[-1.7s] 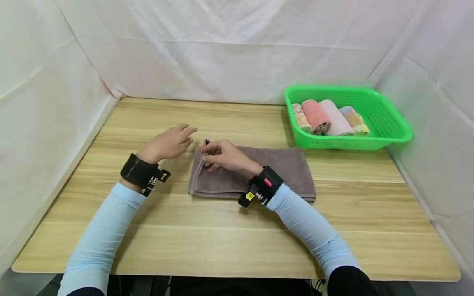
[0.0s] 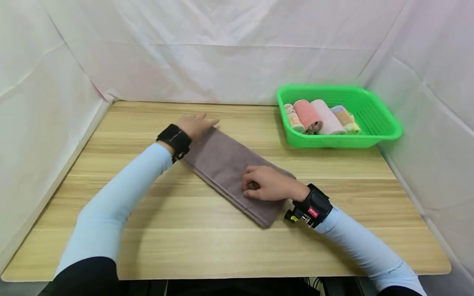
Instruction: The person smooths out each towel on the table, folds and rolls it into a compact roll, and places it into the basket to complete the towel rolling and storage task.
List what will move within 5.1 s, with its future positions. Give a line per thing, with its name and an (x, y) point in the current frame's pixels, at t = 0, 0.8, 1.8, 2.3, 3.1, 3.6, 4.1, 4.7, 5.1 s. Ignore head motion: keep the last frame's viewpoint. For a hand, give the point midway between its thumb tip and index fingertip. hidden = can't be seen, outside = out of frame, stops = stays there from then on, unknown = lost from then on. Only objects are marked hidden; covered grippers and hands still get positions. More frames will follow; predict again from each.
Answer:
gray-brown towel: (238, 175) (240, 149) (241, 145) (240, 141) (240, 141) (240, 144) (239, 143) (241, 149) (240, 148)
left hand: (209, 128) (235, 122) (229, 179) (231, 161) (233, 163) (232, 160) (229, 170) (233, 159) (233, 156)

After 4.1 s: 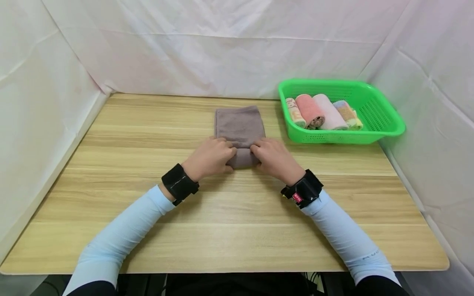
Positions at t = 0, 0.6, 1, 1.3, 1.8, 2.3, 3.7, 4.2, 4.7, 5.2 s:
gray-brown towel: (240, 138) (242, 144) (241, 144) (242, 142) (244, 147) (241, 146) (245, 156) (245, 158) (253, 165) (258, 163)
left hand: (229, 166) (233, 155) (233, 152) (235, 150) (236, 157) (238, 149) (237, 157) (236, 159) (238, 152) (244, 138)

